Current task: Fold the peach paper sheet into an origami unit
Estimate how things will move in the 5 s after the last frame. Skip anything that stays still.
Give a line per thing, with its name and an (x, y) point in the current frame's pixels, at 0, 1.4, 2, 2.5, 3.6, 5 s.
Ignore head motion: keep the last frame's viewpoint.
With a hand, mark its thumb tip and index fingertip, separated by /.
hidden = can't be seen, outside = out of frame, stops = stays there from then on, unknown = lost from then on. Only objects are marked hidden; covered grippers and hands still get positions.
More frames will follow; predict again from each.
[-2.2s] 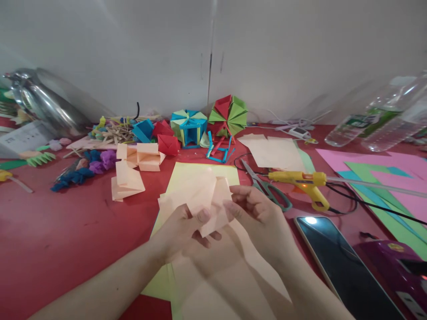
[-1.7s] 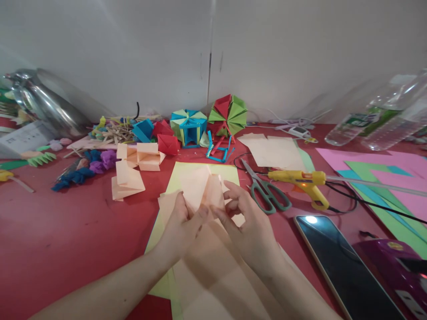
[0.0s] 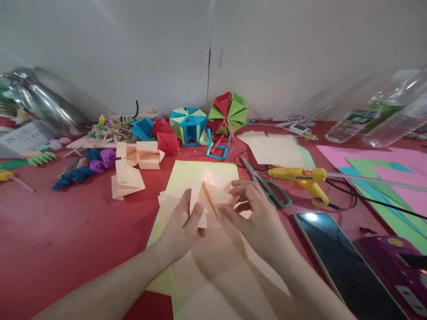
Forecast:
folded peach paper: (208, 198) (206, 193) (212, 199) (219, 186) (214, 180) (220, 189)
left hand: (205, 199)/(206, 199) (205, 198)/(201, 195) (208, 205)/(210, 199) (211, 206)/(208, 217) (204, 196)/(200, 212) (212, 209)/(208, 227)
right hand: (224, 203)/(228, 197) (223, 205)/(222, 191) (218, 216)/(226, 218) (226, 201)/(228, 204) (228, 196)/(225, 200) (219, 211)/(223, 213)

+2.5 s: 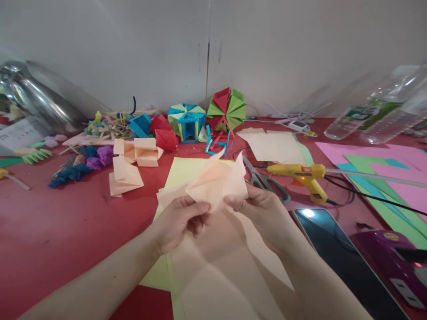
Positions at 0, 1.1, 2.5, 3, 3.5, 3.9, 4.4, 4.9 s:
folded peach paper: (218, 182) (214, 177) (219, 186) (219, 188) (217, 184) (231, 185) (236, 183) (222, 186)
left hand: (210, 202)/(207, 214) (203, 193)/(199, 209) (211, 206)/(207, 224) (214, 215)/(212, 229) (207, 208)/(206, 203) (208, 205)/(211, 201) (220, 210)/(225, 210) (221, 217)/(225, 216)
right hand: (225, 197)/(228, 201) (228, 193)/(224, 197) (218, 208)/(222, 210) (220, 205)/(242, 214) (231, 198)/(240, 168) (234, 213)/(244, 170) (236, 218)/(234, 191) (225, 198)/(224, 194)

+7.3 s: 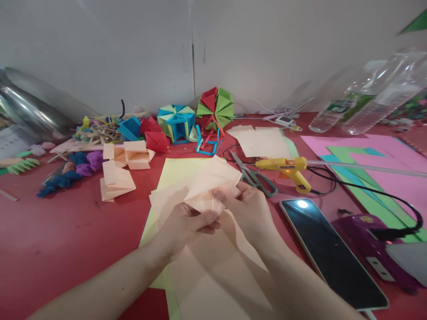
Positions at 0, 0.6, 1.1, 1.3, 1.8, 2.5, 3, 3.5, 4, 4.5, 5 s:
folded peach paper: (213, 188) (209, 188) (212, 188) (215, 186) (217, 187) (202, 185) (200, 184) (199, 185) (207, 194) (201, 201) (199, 194)
left hand: (219, 211)/(220, 216) (217, 208)/(218, 208) (216, 207)/(211, 212) (218, 208)/(217, 220) (216, 210)/(213, 230) (207, 197)/(212, 204) (211, 201)/(214, 208) (210, 201)/(211, 211) (199, 192)/(206, 186) (204, 198)/(218, 195) (205, 196)/(218, 198)
right hand: (214, 188)/(217, 191) (211, 193)/(214, 187) (222, 189)/(238, 160) (225, 187)/(234, 163) (226, 184)/(234, 165) (211, 193)/(213, 190) (208, 195)/(212, 204) (229, 177)/(221, 181) (218, 190)/(216, 180) (209, 199)/(209, 181) (209, 195)/(208, 179)

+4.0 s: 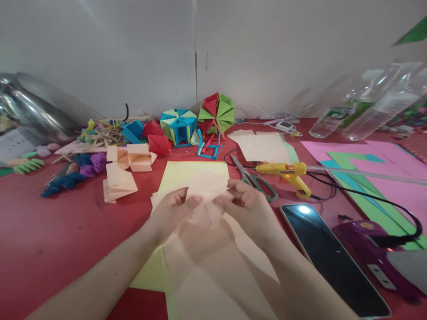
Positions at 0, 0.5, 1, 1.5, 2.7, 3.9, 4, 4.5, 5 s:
folded peach paper: (207, 197) (201, 204) (199, 197) (193, 193) (194, 197) (196, 190) stops
left hand: (199, 195)/(206, 189) (205, 201)/(218, 198) (205, 199)/(218, 201) (194, 192)/(206, 194) (190, 220)/(173, 166) (197, 202)/(194, 200) (195, 199)/(190, 196) (190, 193)/(186, 192) (190, 194)/(191, 192)
right hand: (218, 193)/(216, 184) (209, 202)/(210, 184) (209, 198)/(209, 182) (206, 202)/(212, 207) (225, 196)/(214, 195) (226, 194)/(215, 192) stops

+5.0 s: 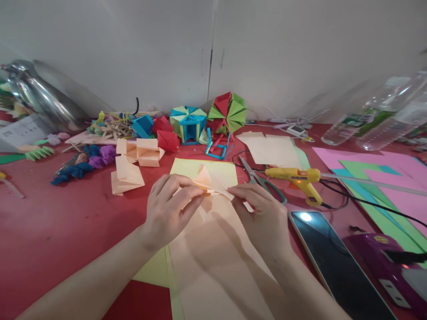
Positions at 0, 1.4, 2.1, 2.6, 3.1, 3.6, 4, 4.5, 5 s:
folded peach paper: (207, 188) (203, 203) (201, 201) (200, 208) (201, 212) (203, 209) (204, 213) (205, 222) (203, 227)
left hand: (201, 193)/(203, 192) (199, 194)/(202, 199) (200, 193)/(194, 207) (202, 195)/(199, 203) (202, 193)/(200, 193) (201, 191)/(197, 188) (204, 196)/(199, 198) (209, 203)/(206, 204) (210, 204)/(211, 208)
right hand: (237, 195)/(227, 193) (229, 201)/(223, 197) (222, 208)/(219, 207) (221, 206)/(227, 218) (220, 204)/(223, 213) (220, 203)/(223, 212) (220, 204)/(223, 213) (218, 206)/(220, 215) (215, 209)/(217, 218)

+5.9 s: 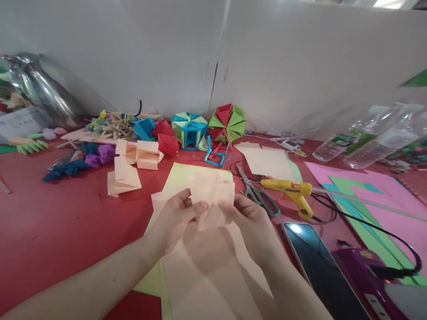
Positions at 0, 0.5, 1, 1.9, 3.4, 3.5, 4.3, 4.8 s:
folded peach paper: (212, 200) (205, 197) (204, 197) (210, 207) (216, 214) (213, 210) (212, 202) (205, 211)
left hand: (210, 202)/(211, 194) (204, 200)/(209, 204) (205, 205)/(215, 206) unknown
right hand: (223, 201)/(218, 201) (214, 209)/(221, 223) (214, 213)/(219, 226) (212, 219)/(214, 187) (214, 222)/(215, 186) (217, 220)/(211, 186) (229, 204)/(213, 187) (222, 208)/(215, 188)

